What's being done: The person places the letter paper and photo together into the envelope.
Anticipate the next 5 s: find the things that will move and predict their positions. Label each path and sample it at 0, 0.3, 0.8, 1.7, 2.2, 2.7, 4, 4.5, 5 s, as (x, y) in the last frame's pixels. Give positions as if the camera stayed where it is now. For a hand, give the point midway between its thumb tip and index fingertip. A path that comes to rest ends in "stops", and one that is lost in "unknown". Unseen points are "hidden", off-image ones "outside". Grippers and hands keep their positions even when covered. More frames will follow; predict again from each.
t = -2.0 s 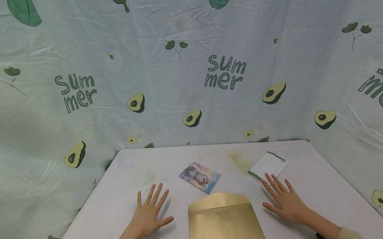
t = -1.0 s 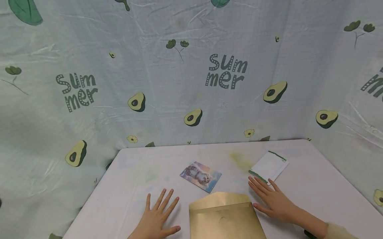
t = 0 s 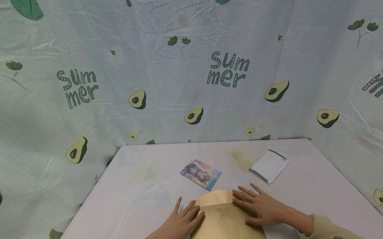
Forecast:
left hand: (199, 228) (199, 228) (195, 225) stops
right hand: (236, 209) (240, 210) (244, 210) (245, 208) (244, 204) (233, 190) (205, 171) stops

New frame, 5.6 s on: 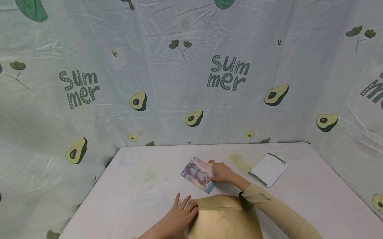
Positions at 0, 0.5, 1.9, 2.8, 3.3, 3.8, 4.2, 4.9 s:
cat photo: (200, 175) (204, 173) (230, 192) (231, 193) (220, 195) (218, 201) (224, 201) (220, 204)
right hand: (207, 170) (212, 167) (241, 176) (239, 175) (229, 178) (230, 188) (233, 188) (230, 196)

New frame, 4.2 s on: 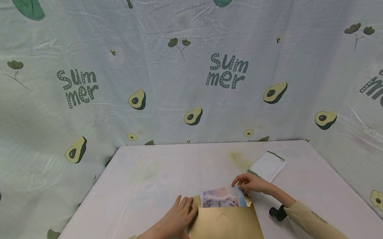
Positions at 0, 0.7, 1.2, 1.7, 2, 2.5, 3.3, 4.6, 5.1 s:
right hand: (232, 186) (230, 194) (231, 197) (231, 201) (229, 202) (227, 204) (227, 202) (258, 179) (270, 168)

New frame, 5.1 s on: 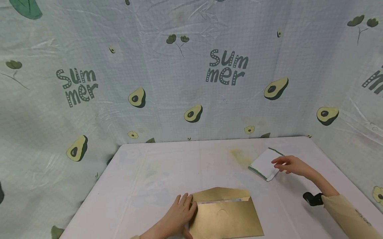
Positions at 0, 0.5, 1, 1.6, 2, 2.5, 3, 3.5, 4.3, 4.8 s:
right hand: (271, 165) (274, 150) (274, 151) (274, 157) (276, 158) (277, 158) (284, 159) (287, 158) (291, 160) (282, 157)

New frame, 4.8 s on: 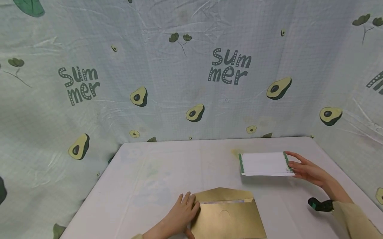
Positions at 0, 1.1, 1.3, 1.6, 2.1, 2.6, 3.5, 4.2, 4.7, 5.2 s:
white letter paper with green edges: (266, 163) (244, 171) (245, 175) (247, 177) (249, 183) (239, 187) (224, 192) (224, 193) (225, 194) (228, 197)
right hand: (284, 157) (261, 158) (260, 160) (261, 163) (261, 166) (250, 171) (235, 181) (236, 182) (235, 186) (234, 190)

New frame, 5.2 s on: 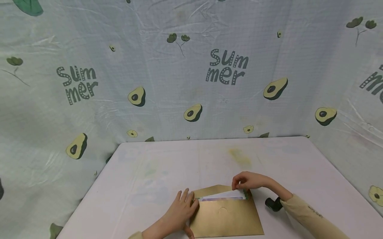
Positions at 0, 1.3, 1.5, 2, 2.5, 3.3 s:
right hand: (231, 188) (222, 193) (222, 193) (218, 195) stops

